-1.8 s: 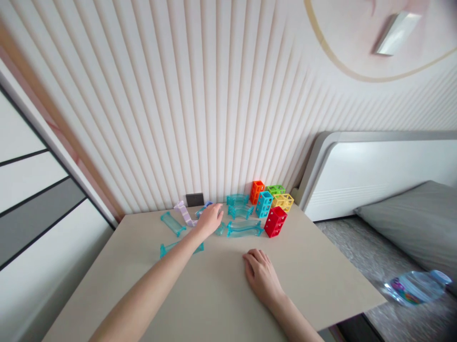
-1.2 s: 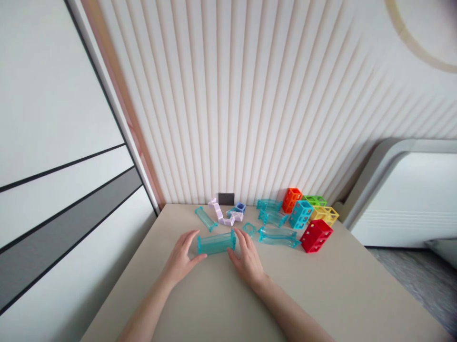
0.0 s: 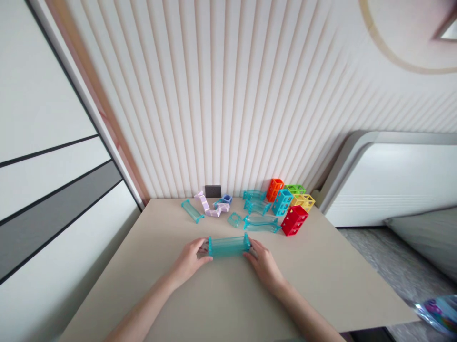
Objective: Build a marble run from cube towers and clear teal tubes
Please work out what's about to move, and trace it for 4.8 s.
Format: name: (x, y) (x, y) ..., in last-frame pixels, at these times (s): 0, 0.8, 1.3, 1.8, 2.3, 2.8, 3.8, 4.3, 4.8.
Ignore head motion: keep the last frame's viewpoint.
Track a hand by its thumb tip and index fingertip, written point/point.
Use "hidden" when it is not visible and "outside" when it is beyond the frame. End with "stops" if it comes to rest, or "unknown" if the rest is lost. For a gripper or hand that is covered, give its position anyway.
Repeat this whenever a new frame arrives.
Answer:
clear teal straight track: (229, 246) (267, 246) stops
clear teal straight track: (193, 211) (193, 211) (194, 211) (193, 232) (190, 235) (249, 257) (270, 238) stops
left hand: (212, 257)/(212, 243) (250, 255)/(250, 239) (189, 222)/(197, 211) (186, 232)/(193, 222) (178, 237)/(181, 234) (232, 254)/(236, 245) (258, 245)/(258, 229) (256, 247)/(254, 227) (250, 258)/(247, 227)
right hand: (246, 251)/(241, 237) (283, 252)/(277, 244) (287, 259)/(289, 244) (290, 263)/(292, 249) (295, 261)/(296, 248) (282, 269)/(283, 249) (286, 244)/(287, 232) (287, 245)/(287, 232) (282, 255)/(283, 241)

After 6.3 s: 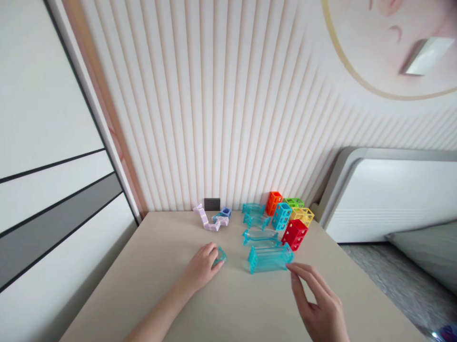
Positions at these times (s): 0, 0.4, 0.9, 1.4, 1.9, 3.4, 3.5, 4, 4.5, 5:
small clear teal square connector: (219, 255) (210, 263) stops
small clear teal square connector: (217, 218) (217, 218) (211, 226) (203, 234) (204, 232) (209, 258) stops
lilac twist snake puzzle: (209, 224) (209, 224) (209, 224) (195, 228) (192, 229) (181, 231) stops
blue open cube block: (226, 214) (226, 214) (226, 214) (226, 214) (226, 214) (225, 214) (224, 214) (220, 211) (313, 267) (308, 271)
left hand: (219, 261)/(219, 259) (209, 270)/(214, 252) (204, 248)/(207, 236) (195, 245)/(200, 233) (183, 243)/(188, 235) (208, 269)/(212, 256) (208, 269)/(213, 257) (207, 271)/(212, 252) (206, 266)/(208, 248) (206, 265)/(207, 249)
right hand: (290, 275)/(284, 266) (216, 219)/(215, 214) (213, 228)/(213, 221) (203, 234)/(206, 230) (204, 230)/(206, 227) (224, 221)/(225, 214) (224, 220)/(225, 213) (220, 218)/(221, 213) (317, 270)/(312, 255) (317, 279)/(303, 263)

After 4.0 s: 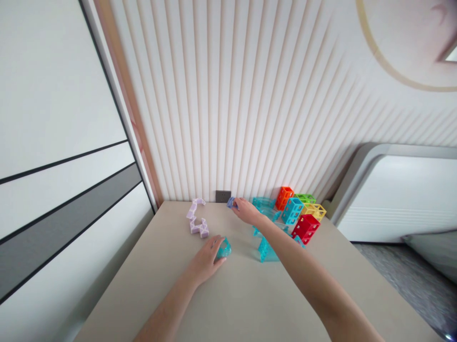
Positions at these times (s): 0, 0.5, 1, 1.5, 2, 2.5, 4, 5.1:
small clear teal square connector: (224, 251) (222, 249) (222, 248) (233, 228) (243, 214) stops
small clear teal square connector: (224, 245) (222, 244) (222, 243) (233, 223) (243, 211) stops
lilac twist snake puzzle: (196, 219) (196, 219) (196, 219) (196, 219) (196, 219) (196, 219) (193, 224) outside
blue open cube block: (232, 202) (325, 260) (318, 264) stops
left hand: (220, 257)/(225, 240) (219, 253)/(221, 236) (218, 251)/(219, 238) (230, 232)/(231, 221) (244, 215)/(242, 208) (243, 214)/(241, 202) (193, 217)/(193, 217) (228, 311)/(222, 307)
right hand: (232, 209)/(233, 205) (329, 263)/(324, 249) (328, 272)/(313, 256) (319, 209)/(315, 204) (291, 205)/(292, 200) (292, 207)/(293, 199) (209, 238)/(209, 222) (225, 315)/(216, 271)

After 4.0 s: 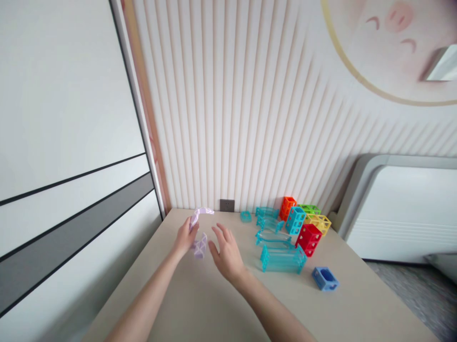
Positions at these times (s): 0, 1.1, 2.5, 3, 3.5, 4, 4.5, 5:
lilac twist snake puzzle: (198, 230) outside (223, 295) (220, 274) (230, 291) (226, 297) (223, 285) (225, 325)
left hand: (198, 223)/(198, 223) (224, 303)/(219, 301) (217, 295)/(219, 281) (197, 266)/(201, 245) (206, 274)/(214, 262) (215, 287)/(221, 276) (212, 287)/(219, 276) (203, 291)/(216, 284)
right hand: (212, 242)/(212, 227) (220, 302)/(215, 267) (223, 285)/(216, 308) (241, 293)/(233, 307) (238, 282)/(225, 300) (224, 295)/(219, 311) (218, 297)/(225, 299) (215, 322)/outside

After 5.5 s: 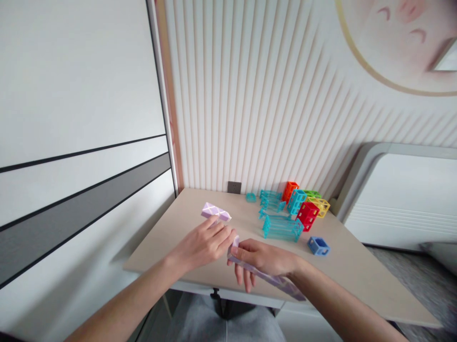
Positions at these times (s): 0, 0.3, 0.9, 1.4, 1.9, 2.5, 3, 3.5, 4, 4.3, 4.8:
lilac twist snake puzzle: (235, 250) (230, 235) (240, 229) (236, 223) (237, 231) (229, 223) (244, 233) (257, 234) (264, 218) (265, 203) (254, 236)
left hand: (226, 239)/(236, 235) (225, 236)/(234, 233) (231, 235)/(229, 234) (225, 226)/(228, 224) (224, 236)/(229, 236) (221, 234)/(221, 221) (232, 230)/(230, 233) (226, 223)/(229, 236) (223, 220)/(225, 235) (219, 210)/(223, 214) (227, 219)/(230, 212)
right hand: (229, 248)/(230, 269) (226, 250)/(232, 254) (250, 231)/(240, 220) (236, 228)/(235, 233) (248, 232)/(238, 224) (249, 233)/(247, 233) (236, 235)/(242, 241) (243, 238)/(239, 235) (244, 246)/(231, 242) (238, 226)/(228, 213) (228, 212)/(229, 212)

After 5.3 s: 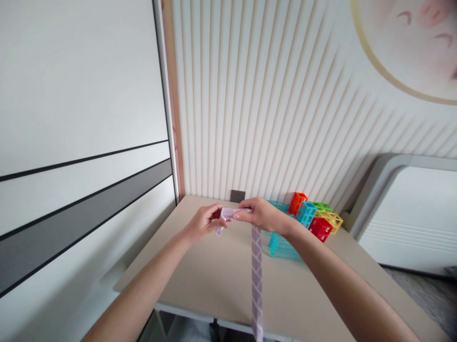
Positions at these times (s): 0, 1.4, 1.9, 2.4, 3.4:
lilac twist snake puzzle: (256, 237) (257, 210) (243, 215) (237, 221) (263, 287)
left hand: (229, 221)/(228, 219) (231, 217)/(216, 235) (223, 227)/(221, 229) (224, 238)/(222, 241) (235, 284)/(235, 287)
right hand: (230, 215)/(241, 223) (243, 222)/(239, 217) (238, 230)/(233, 209) (239, 231)/(232, 215) (280, 294)/(270, 279)

